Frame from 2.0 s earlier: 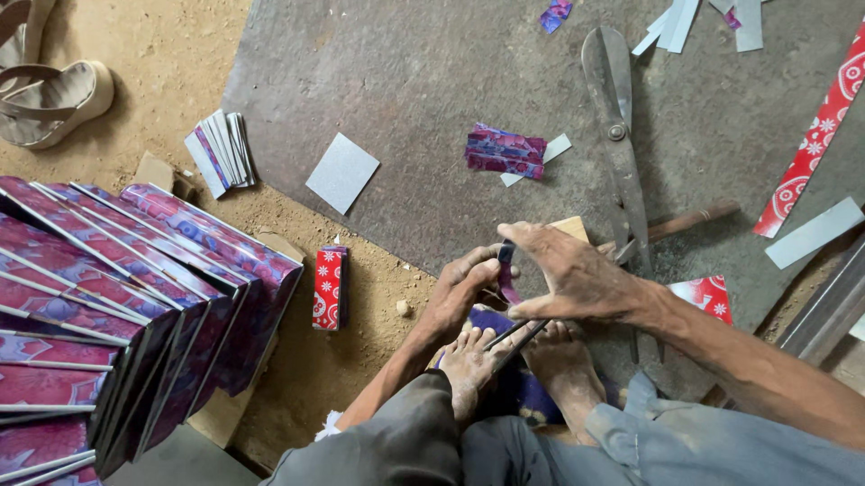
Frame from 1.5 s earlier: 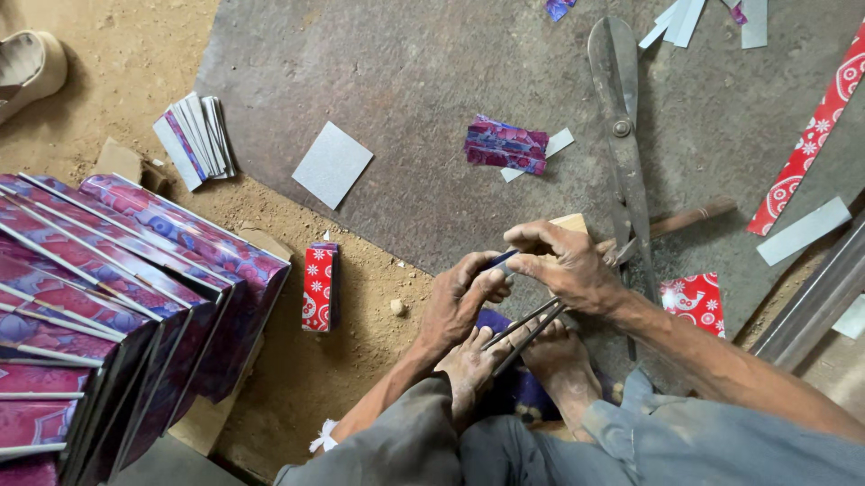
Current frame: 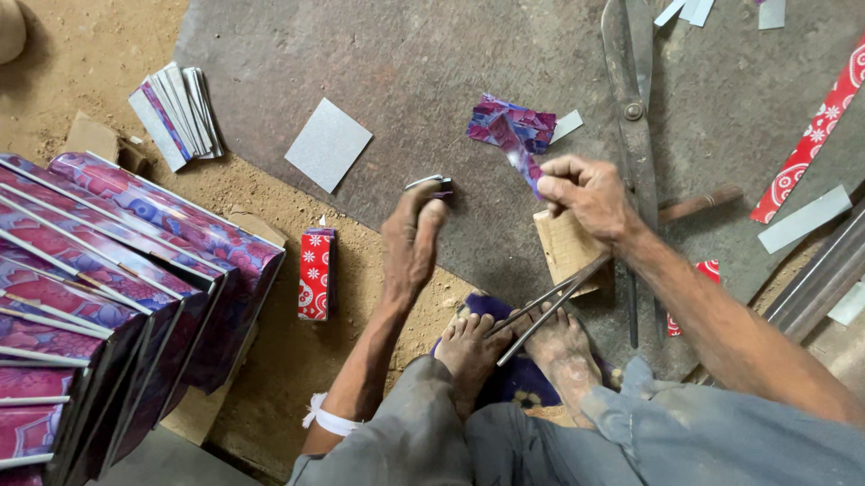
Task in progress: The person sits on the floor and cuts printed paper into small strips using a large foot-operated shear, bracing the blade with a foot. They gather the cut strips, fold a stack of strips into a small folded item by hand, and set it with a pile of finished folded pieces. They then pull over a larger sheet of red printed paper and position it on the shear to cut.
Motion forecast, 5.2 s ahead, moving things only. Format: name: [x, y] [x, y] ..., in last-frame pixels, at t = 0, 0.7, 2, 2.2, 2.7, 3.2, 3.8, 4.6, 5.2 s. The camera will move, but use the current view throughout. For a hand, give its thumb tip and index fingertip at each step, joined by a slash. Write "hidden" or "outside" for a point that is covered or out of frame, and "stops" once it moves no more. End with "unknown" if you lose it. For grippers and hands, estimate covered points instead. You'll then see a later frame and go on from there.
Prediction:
purple printed strip: [520, 155] [501, 275] [499, 253] [506, 252] [465, 237] [434, 193] hidden hidden hidden
left hand: [438, 203]/[431, 181] [489, 240]/[487, 197] [485, 254]/[503, 234] [501, 271]/[507, 245] [432, 238]/[447, 235] [404, 198]/[405, 192] [423, 216]/[410, 196] [451, 244]/[442, 215] [441, 275]/[438, 251]
right hand: [542, 189]/[538, 180] [512, 321]/[493, 205] [527, 292]/[526, 213] [527, 267]/[526, 223] [476, 255]/[476, 216] [462, 218]/[453, 181] [527, 164]/[537, 133] [512, 160]/[525, 144] [502, 227]/[494, 221]

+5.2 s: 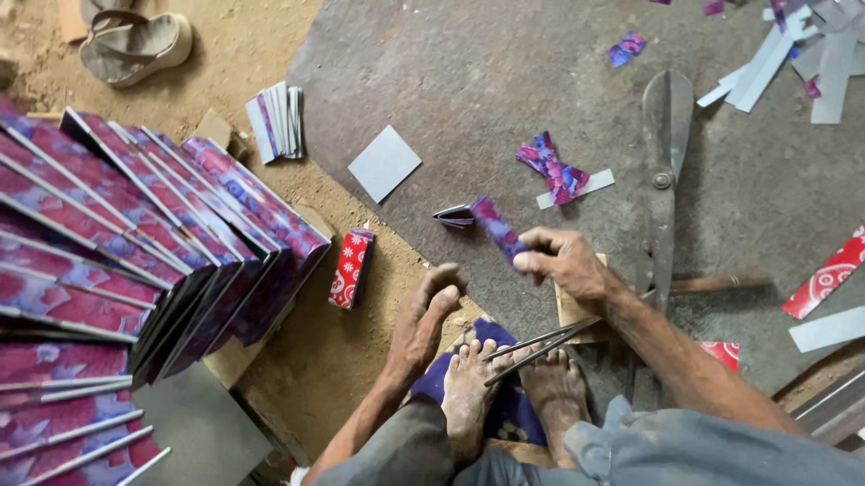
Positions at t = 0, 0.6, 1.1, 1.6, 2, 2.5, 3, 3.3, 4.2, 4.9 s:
purple printed strip: [499, 229] [475, 281] [487, 338] [488, 330] [488, 338] [488, 296] [470, 256] [458, 221] hidden hidden
purple printed strip: hidden hidden hidden hidden hidden hidden hidden hidden [563, 157] [478, 268]
left hand: [454, 293]/[459, 272] [449, 251]/[456, 225] [474, 299]/[474, 249] [482, 305]/[498, 284] [488, 309]/[493, 303] [486, 315]/[495, 295] [449, 253]/[459, 250] [432, 214]/[437, 210] [453, 254]/[444, 238] [459, 256]/[454, 225]
right hand: [523, 263]/[519, 256] [505, 341]/[492, 300] [492, 393]/[459, 282] [488, 374]/[462, 283] [492, 368]/[463, 295] [505, 305]/[504, 284] [482, 276]/[483, 237] [496, 239]/[494, 202] [576, 180]/[584, 169] [502, 286]/[494, 283]

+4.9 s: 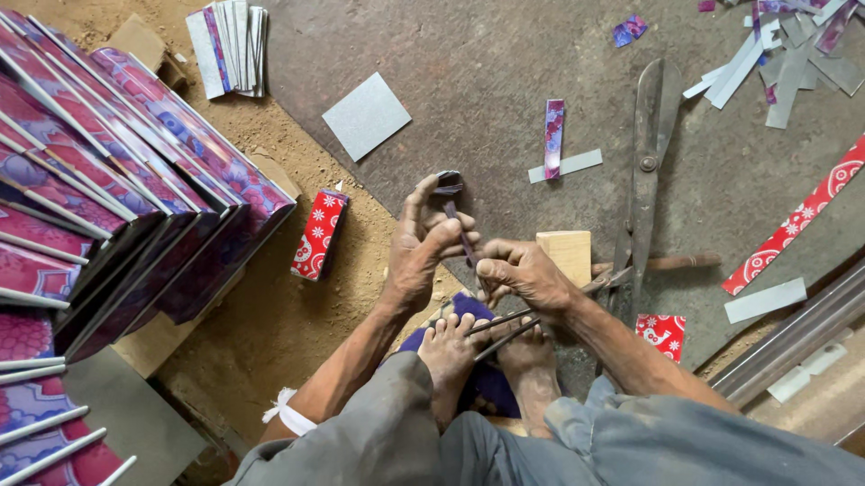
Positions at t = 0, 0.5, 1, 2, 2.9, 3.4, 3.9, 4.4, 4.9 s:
purple printed strip: [464, 240] [442, 262] [441, 260] [455, 239] [472, 300] [474, 296] [474, 307] [483, 286] [506, 311]
purple printed strip: [553, 139] [553, 139] [554, 160] [454, 240] hidden hidden hidden hidden hidden
left hand: [449, 225]/[441, 193] [427, 233]/[436, 213] [429, 227]/[446, 215] [440, 222]/[444, 201] [469, 264]/[460, 220] [466, 262]/[483, 270] [468, 274]/[486, 275] [455, 267]/[472, 276] [528, 122]/[526, 97]
right hand: [487, 260]/[475, 257] [553, 146]/[576, 99] [557, 141]/[567, 127] [474, 286]/[470, 252] [480, 356]/[465, 237] [472, 342]/[468, 242] [472, 353]/[464, 248] [487, 342]/[487, 237] [502, 359]/[506, 264]

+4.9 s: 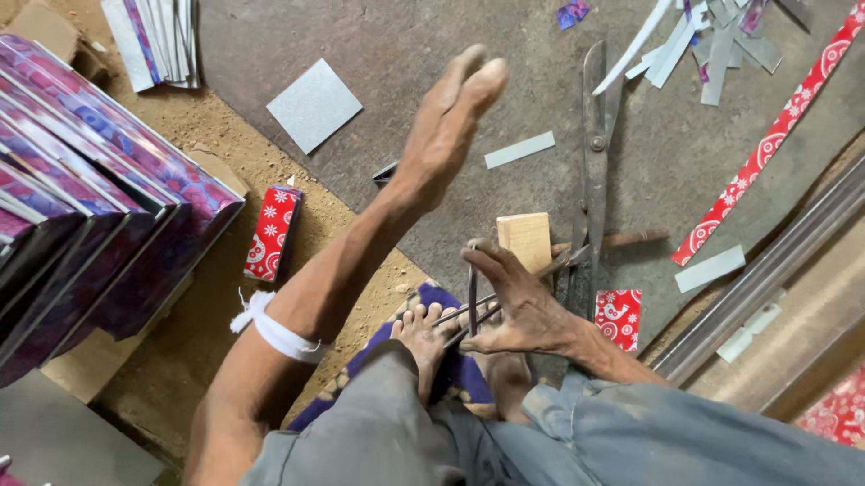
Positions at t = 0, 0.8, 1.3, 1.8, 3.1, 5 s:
folded purple strip bundle: [385, 174] [385, 174] [385, 174] [385, 174] [393, 172] [199, 436]
purple printed strip: [472, 297] [455, 292] [445, 268] [438, 251] [395, 181] hidden
left hand: [479, 103]/[476, 81] [460, 259]/[467, 266] [444, 285]/[454, 256] [434, 259]/[440, 253] [377, 186]/[376, 181] [239, 403]/[230, 404]
right hand: [471, 346]/[469, 250] [456, 331]/[453, 232] [474, 297]/[471, 233] [452, 258]/[450, 239] [429, 202]/[423, 170] [447, 218]/[427, 194]

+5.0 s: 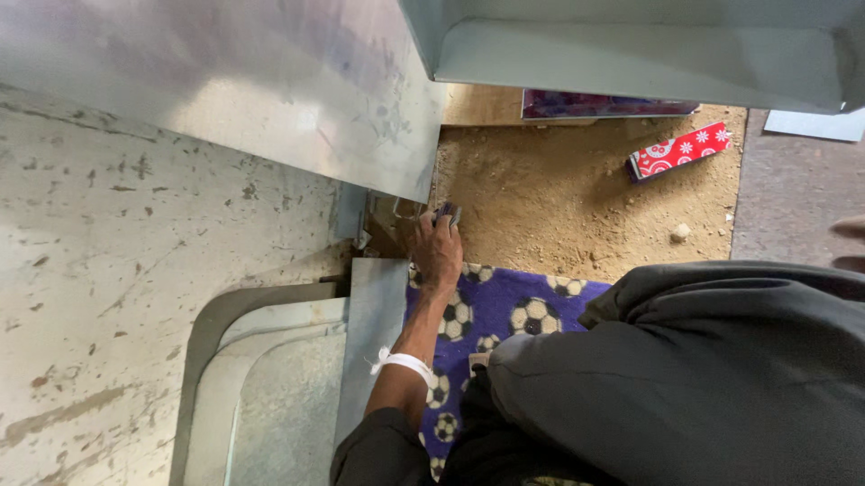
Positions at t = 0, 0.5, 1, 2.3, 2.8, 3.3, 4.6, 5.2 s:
folded purple strip bundle: [446, 213] [469, 213] [451, 212] hidden hidden hidden hidden hidden
grey square sheet: [815, 124] [815, 124] [815, 124] [815, 124] outside outside stops
long metal pliers: [803, 392] [803, 392] [803, 392] [803, 392] [803, 392] [803, 392] [809, 373] [739, 293]
left hand: [454, 226]/[448, 221] [474, 226]/[466, 222] [453, 227]/[443, 206] [709, 334]/[702, 320] [798, 174]/[821, 123] [846, 344]/[824, 320] [727, 340]/[730, 326] [689, 298]/[711, 286]
right hand: [802, 280]/[804, 248] [810, 306]/[816, 267] [817, 330]/[812, 273] outside outside outside [778, 419]/[797, 426] [802, 433]/[783, 427]

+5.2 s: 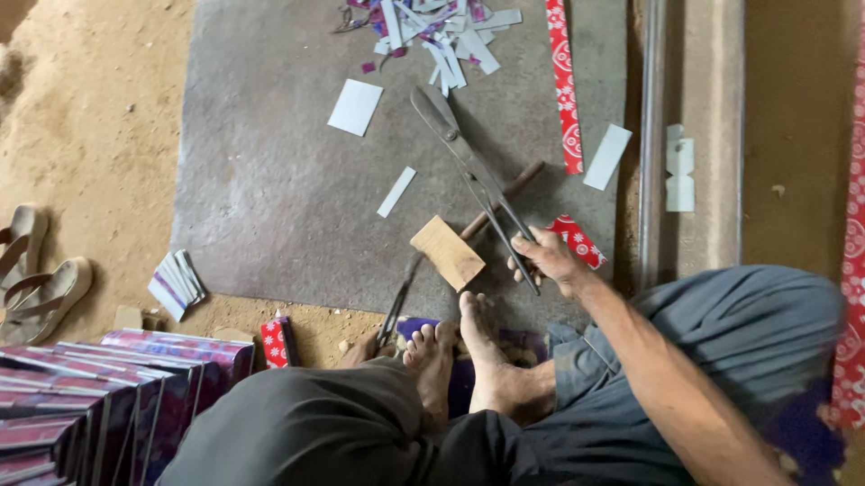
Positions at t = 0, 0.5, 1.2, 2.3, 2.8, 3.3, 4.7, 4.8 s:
long metal pliers: [399, 300] hidden hidden [371, 350] stops
large metal shears: [468, 159] [485, 180] stops
large red printed sheet: [854, 216] [854, 216] outside [548, 106] [488, 133] [485, 127] [474, 144] [472, 143]
left hand: [417, 317]/[411, 296] [444, 317]/[429, 297] [462, 312]/[446, 290] [300, 220]/[332, 205] [338, 258]/[335, 255] [353, 253]/[347, 244] [364, 256]/[353, 242] [365, 255]/[354, 242]
right hand: [520, 243]/[522, 248] [603, 251]/[619, 231] [811, 303]/[842, 304] [738, 143]/[743, 133] [718, 106]/[730, 93] [709, 224]/[717, 212] [696, 213]/[708, 179] [697, 214]/[711, 186]

